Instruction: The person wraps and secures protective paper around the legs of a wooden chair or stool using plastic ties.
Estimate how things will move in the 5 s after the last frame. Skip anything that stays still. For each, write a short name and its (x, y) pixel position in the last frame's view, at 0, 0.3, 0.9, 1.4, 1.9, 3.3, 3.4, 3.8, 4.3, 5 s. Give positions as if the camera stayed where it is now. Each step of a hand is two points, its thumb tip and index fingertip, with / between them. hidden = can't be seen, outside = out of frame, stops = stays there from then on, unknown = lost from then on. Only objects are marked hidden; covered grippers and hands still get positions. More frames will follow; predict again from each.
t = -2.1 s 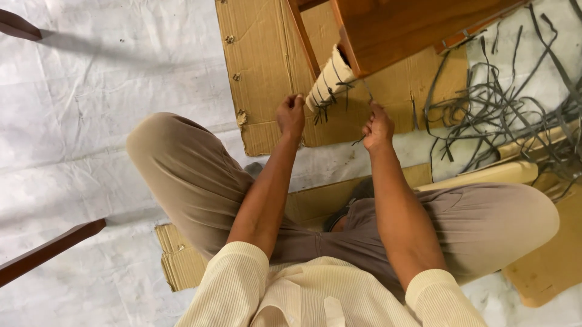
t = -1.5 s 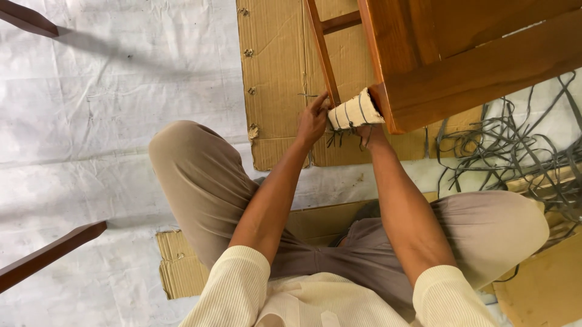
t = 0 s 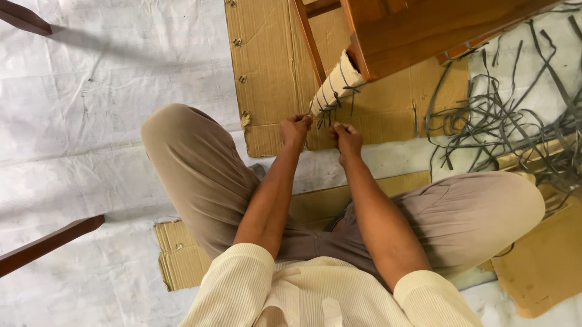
black plastic tie: (320, 115) (320, 116) (320, 123) (320, 133) (320, 132) (320, 125) stops
left hand: (309, 116)/(309, 116) (308, 120)/(305, 123) (313, 131)/(307, 130) (315, 130)/(314, 131) (316, 129)/(314, 130) (315, 121)/(311, 122) (308, 115)/(311, 121) (308, 126)/(316, 121) (316, 123)/(318, 122) (313, 128)/(315, 121)
right hand: (336, 124)/(335, 125) (335, 130)/(335, 132) (331, 133)/(335, 135) (319, 139)/(321, 139) (324, 135)/(325, 132) (319, 126)/(322, 123) stops

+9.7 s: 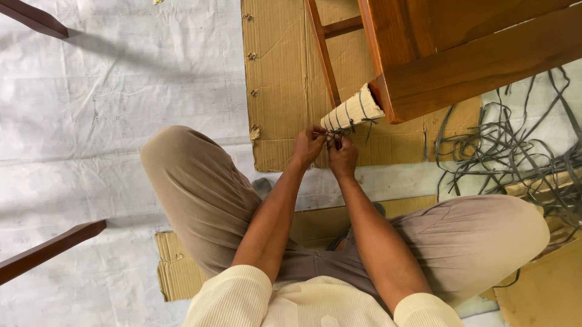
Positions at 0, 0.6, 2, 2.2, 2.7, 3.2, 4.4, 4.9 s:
wooden chair: (447, 47) (447, 47) (447, 47) (447, 47) (447, 47) (507, 4) outside outside
large flat cardboard sheet with staples: (344, 76) (344, 76) (344, 76) (344, 76) (344, 76) (344, 76) (362, 62) (382, 60)
left hand: (323, 135)/(324, 131) (324, 135)/(324, 134) (312, 130)/(315, 126) (308, 122)/(311, 118) (337, 21)/outside outside unknown
right hand: (329, 137)/(330, 136) (330, 139)/(329, 136) (332, 150)/(334, 148) (342, 146)/(342, 147) (510, 105)/(528, 81) (524, 59)/(551, 33) (523, 45)/(548, 12) (576, 14)/outside

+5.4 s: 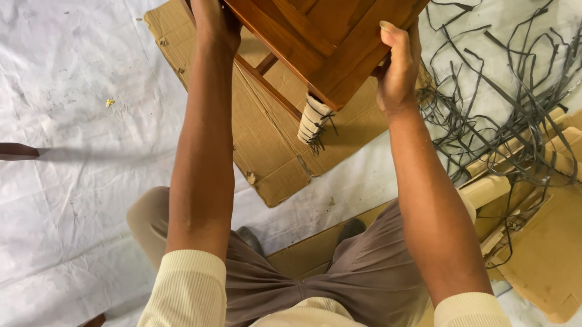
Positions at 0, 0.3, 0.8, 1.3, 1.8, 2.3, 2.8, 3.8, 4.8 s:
wooden chair: (323, 32) (310, 37) (303, 55) (296, 72) (303, 75) (307, 66) (310, 67) (292, 42) (292, 42)
large flat cardboard sheet with staples: (277, 98) (277, 108) (281, 126) (290, 145) (283, 148) (292, 144) (304, 128) stops
left hand: outside outside (246, 33)/(252, 36) (250, 84)/(252, 83) (265, 82)/(264, 78) (277, 74)/(267, 69) (293, 88)/(269, 75) (320, 211)/(318, 202) (347, 226)/(350, 216)
right hand: (393, 28)/(386, 12) (404, 34)/(390, 23) (436, 42)/(405, 46) (426, 55)/(405, 54) (424, 100)/(422, 89) (452, 77)/(432, 78) (456, 72)/(428, 89) (393, 211)/(403, 206) (413, 210)/(419, 213)

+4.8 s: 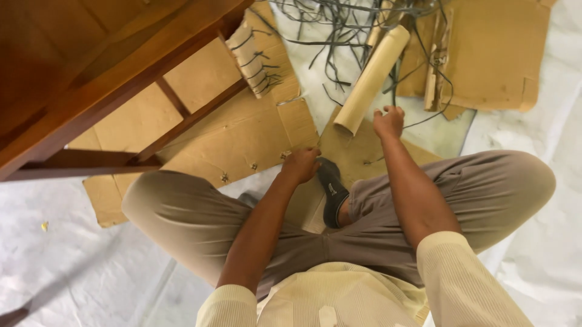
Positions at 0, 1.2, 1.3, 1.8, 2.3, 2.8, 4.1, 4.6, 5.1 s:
narrow folded cardboard strip: (437, 59) (440, 68) (435, 69) (365, 116) (332, 160) (273, 122) (172, 97) (176, 91) (185, 96)
left hand: (320, 166)/(319, 156) (313, 160)/(312, 152) (313, 158)/(312, 151) (303, 128)/(300, 126) (296, 146)/(297, 140) (256, 108)/(266, 109) (192, 113)/(186, 93) (184, 110)/(190, 95) (186, 123)/(181, 105)
right hand: (377, 111)/(386, 109) (417, 109)/(414, 107) (409, 110)/(407, 107) (328, 138)/(322, 130) (289, 160)/(281, 156) (317, 128)/(313, 108) (231, 91)/(223, 78) (231, 82)/(227, 71) (234, 91)/(223, 73)

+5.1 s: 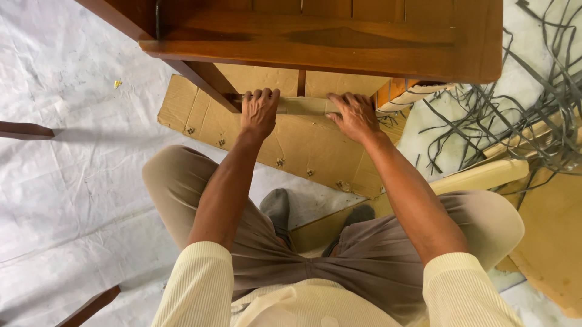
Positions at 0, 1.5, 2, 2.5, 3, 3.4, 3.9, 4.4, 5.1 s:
narrow folded cardboard strip: (303, 105) (304, 108) (304, 104) (311, 110) stops
black plastic tie: hidden hidden hidden hidden hidden hidden (375, 146) (363, 146) (369, 162)
left hand: (268, 112)/(275, 96) (272, 107)/(274, 97) (280, 110)/(280, 95) (286, 114)/(284, 84) (330, 135)/(337, 115) (343, 159)/(353, 148) (347, 165)/(348, 157) (338, 156)/(340, 155) (348, 185)/(349, 182)
right hand: (327, 114)/(329, 94) (330, 111)/(331, 101) (330, 113)/(326, 95) (338, 125)/(338, 98) (379, 158)/(383, 157) (405, 170)/(411, 165) (379, 161)/(379, 162) (329, 188)/(330, 184) (377, 159)/(377, 162)

